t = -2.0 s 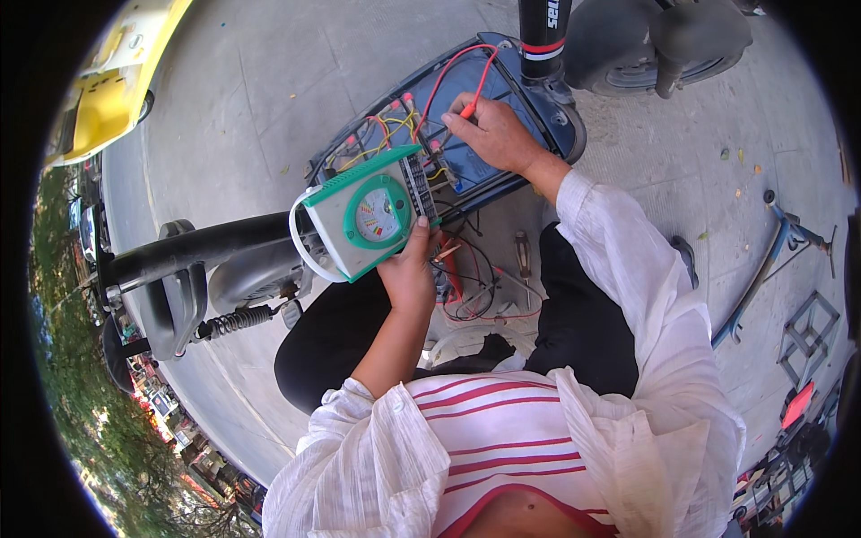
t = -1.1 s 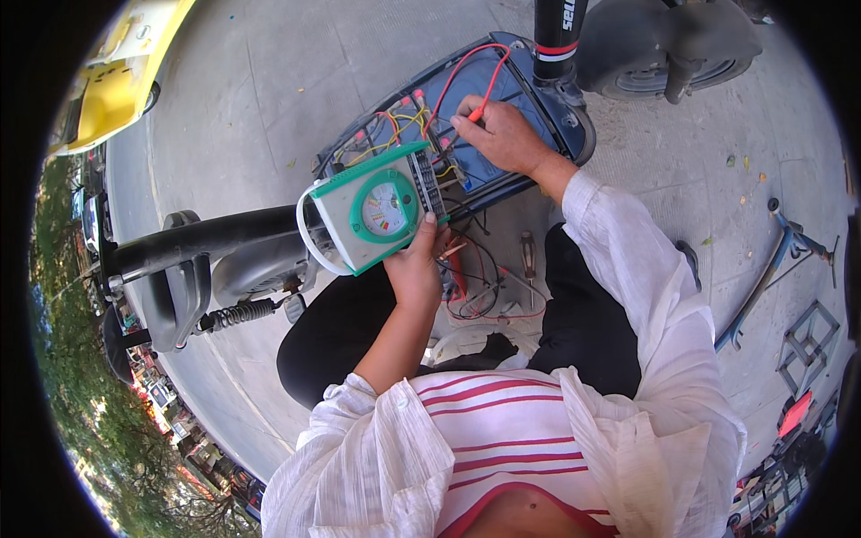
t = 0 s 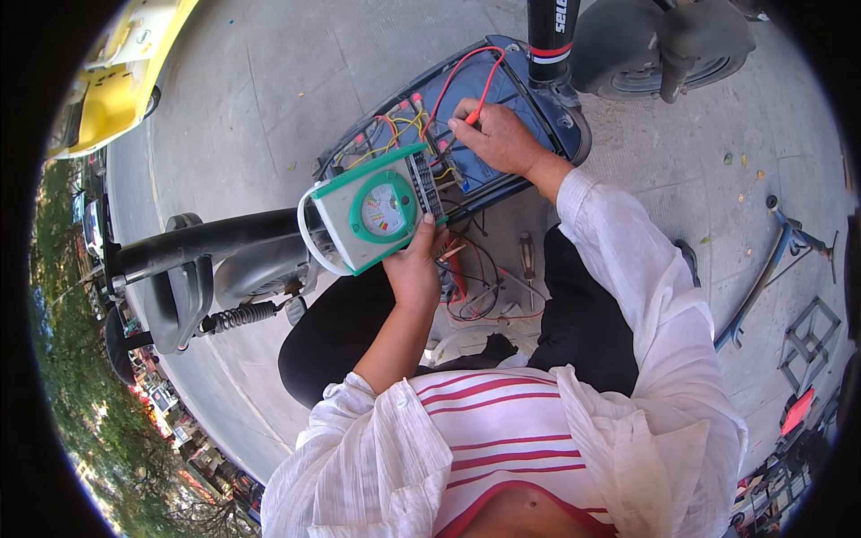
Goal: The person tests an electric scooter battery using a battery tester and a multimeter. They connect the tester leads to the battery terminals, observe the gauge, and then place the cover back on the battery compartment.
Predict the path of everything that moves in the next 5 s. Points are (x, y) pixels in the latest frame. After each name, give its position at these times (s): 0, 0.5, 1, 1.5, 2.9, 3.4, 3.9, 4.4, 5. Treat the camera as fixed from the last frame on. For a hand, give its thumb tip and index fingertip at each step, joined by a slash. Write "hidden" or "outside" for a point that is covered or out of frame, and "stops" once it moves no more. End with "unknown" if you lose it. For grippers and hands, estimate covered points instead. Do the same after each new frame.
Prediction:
green and white battery tester: (378, 210) (378, 210) (378, 210) (378, 211) (376, 211) (367, 224) (314, 500) hidden (735, 200)
red test probe with lead: (474, 116) (477, 113) (474, 114) (473, 114) (475, 113) (490, 142) hidden hidden hidden
left hand: (427, 216)/(417, 211) (428, 217)/(418, 211) (427, 216)/(415, 211) (428, 215)/(416, 210) (426, 216)/(414, 211) (410, 240)/(403, 227) (367, 430)/(335, 307) (255, 276)/(256, 237) (325, 239)/(331, 214)
right hand: (452, 124)/(463, 128) (456, 122)/(464, 124) (452, 124)/(459, 124) (453, 124)/(459, 125) (453, 122)/(459, 123) (468, 152)/(459, 145) (442, 480)/(465, 333) unknown

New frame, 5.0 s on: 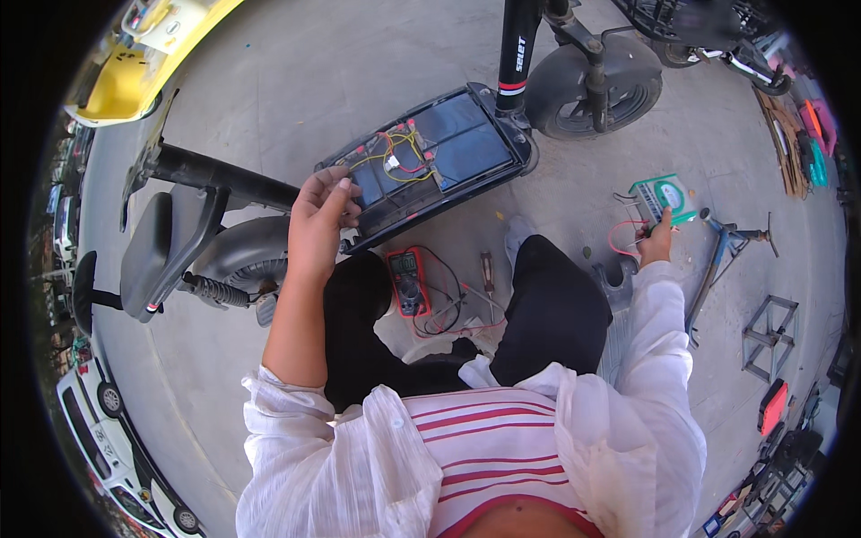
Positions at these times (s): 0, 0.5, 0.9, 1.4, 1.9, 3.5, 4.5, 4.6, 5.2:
green and white battery tester: (663, 200) (604, 221) (584, 214) (597, 206) stops
left hand: (347, 181)/(349, 171) (398, 195)/(406, 184) (402, 187)/(405, 176) (419, 182)/(412, 177) (416, 176)/(414, 171) (431, 170)/(426, 168) (412, 180)/(434, 166) stops
right hand: (670, 205)/(655, 213) (605, 225)/(591, 230) (580, 179)/(582, 174) (469, 155)/(472, 151) (470, 155)/(473, 151) unknown

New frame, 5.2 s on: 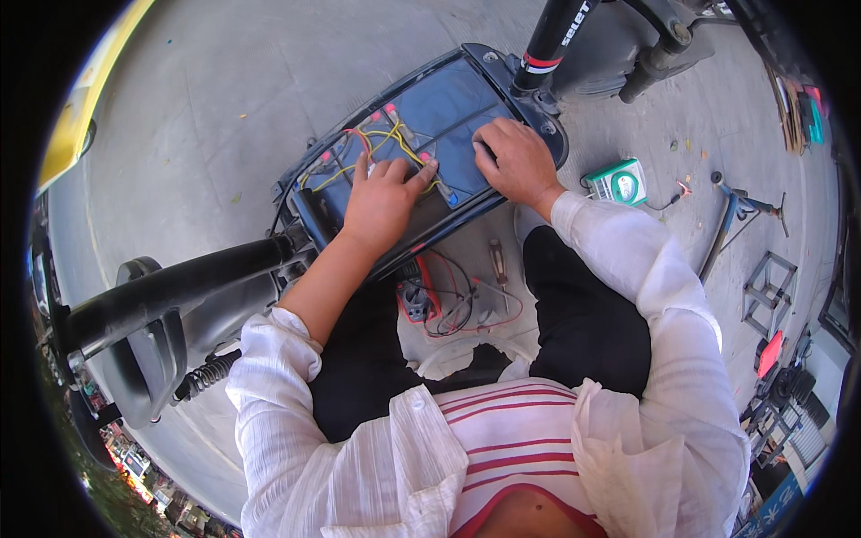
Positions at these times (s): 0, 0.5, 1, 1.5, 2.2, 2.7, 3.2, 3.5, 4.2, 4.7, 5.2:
left hand: (408, 188)/(434, 164) (399, 188)/(424, 154) (403, 172)/(413, 138) (418, 100)/(430, 68) (313, 130)/(310, 122) (347, 124)/(349, 122) (320, 147)/(329, 140) (342, 131)/(344, 127) (315, 152)/(329, 140) (304, 161)/(320, 147) (310, 156)/(325, 139)

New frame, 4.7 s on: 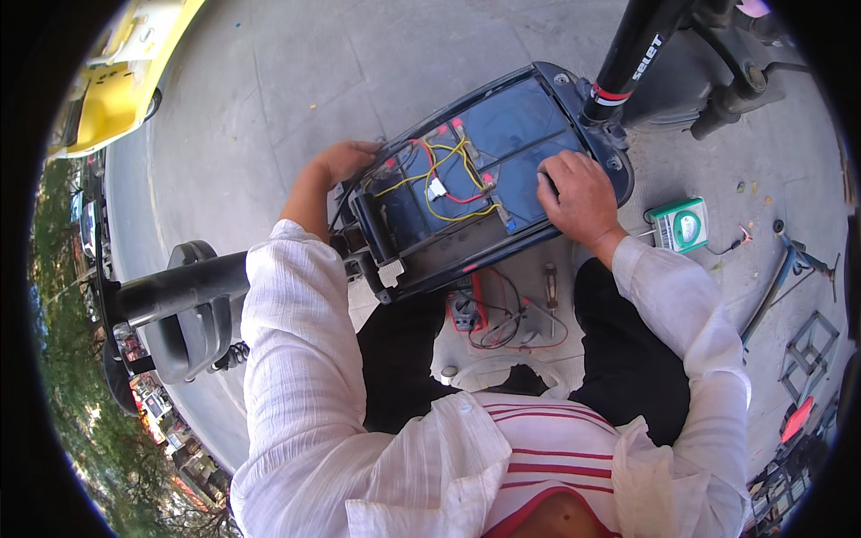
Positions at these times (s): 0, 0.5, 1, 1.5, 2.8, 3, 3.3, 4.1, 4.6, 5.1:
left hand: (372, 161)/(389, 148) (378, 156)/(395, 141) (399, 145)/(413, 130) (406, 137)/(422, 127) (418, 128)/(431, 117) (431, 120)/(446, 108) (423, 124)/(439, 110) (422, 127)/(436, 114) (412, 129)/(425, 120) (434, 120)/(442, 107)

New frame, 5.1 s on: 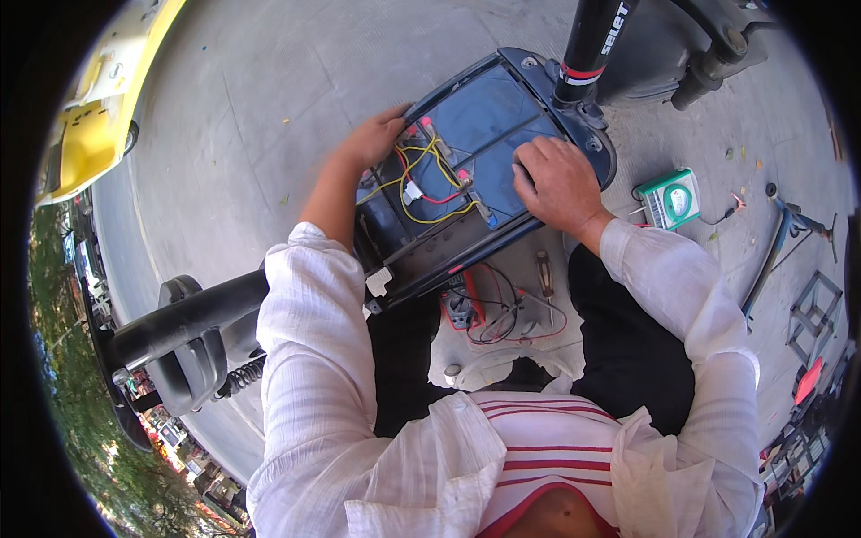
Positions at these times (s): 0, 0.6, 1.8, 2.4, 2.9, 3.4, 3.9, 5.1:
left hand: (403, 121)/(410, 107) (430, 101)/(437, 85) (454, 88)/(447, 79) (443, 86)/(456, 77) (493, 57)/(491, 52) (526, 58)/(521, 51) (525, 61)/(524, 55) (507, 104)/(534, 80)

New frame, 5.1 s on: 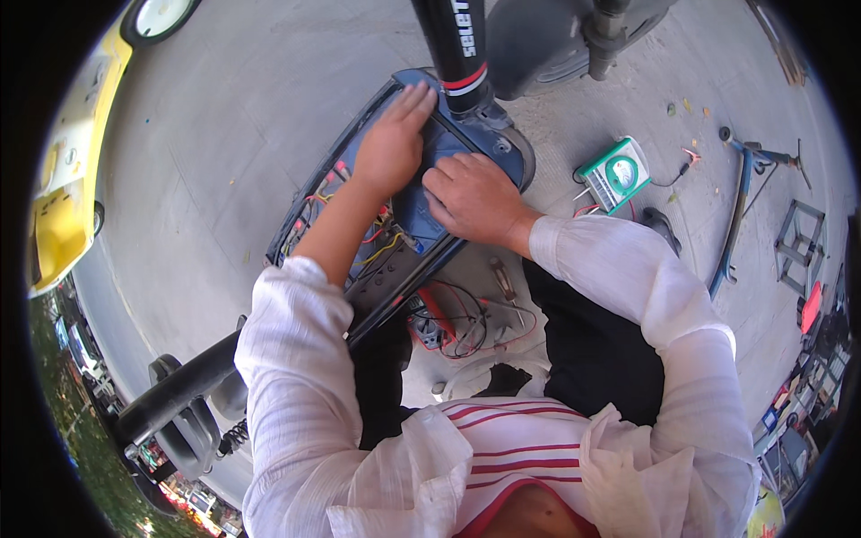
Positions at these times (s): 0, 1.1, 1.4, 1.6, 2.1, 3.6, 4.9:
left hand: (411, 128)/(431, 95) (423, 211)/(419, 171) (453, 262)/(427, 195) (452, 257)/(430, 195) (449, 252)/(431, 193) (442, 41)/(433, 75) (362, 62)/(394, 79)
right hand: (435, 201)/(440, 193) (504, 230)/(516, 224) (515, 182)/(513, 153) (489, 167)/(486, 131) (505, 174)/(498, 137) (521, 176)/(524, 139) (518, 174)/(521, 139)

